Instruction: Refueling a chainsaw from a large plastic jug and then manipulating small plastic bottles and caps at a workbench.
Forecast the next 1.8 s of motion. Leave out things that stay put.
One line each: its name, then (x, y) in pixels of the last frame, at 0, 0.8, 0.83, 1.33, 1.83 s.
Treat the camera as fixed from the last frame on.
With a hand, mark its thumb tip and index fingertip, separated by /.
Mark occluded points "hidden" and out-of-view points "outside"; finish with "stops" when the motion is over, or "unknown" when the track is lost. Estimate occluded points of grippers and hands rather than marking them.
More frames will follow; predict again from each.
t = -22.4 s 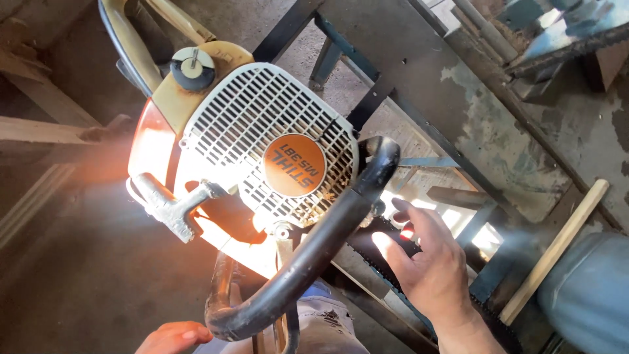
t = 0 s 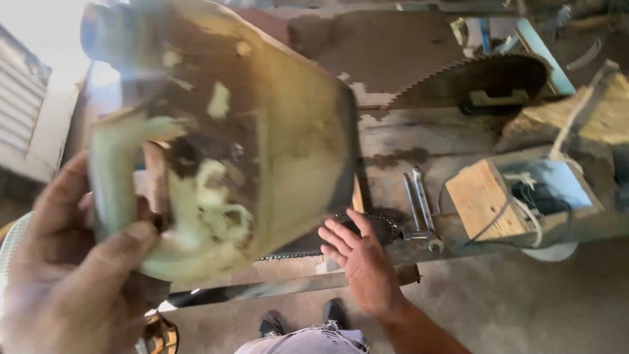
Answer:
large plastic jug: (231, 143) (477, 98) (480, 97) (486, 110) (474, 118)
left hand: (145, 229)/(105, 154) (439, 88)/(439, 43) (445, 87)/(443, 42) (470, 79)/(480, 45) (437, 104)/(444, 64)
right hand: (371, 240)/(350, 215) (485, 300)/(466, 284) (486, 302)/(468, 286) (506, 324)/(490, 306) (488, 311)/(477, 295)

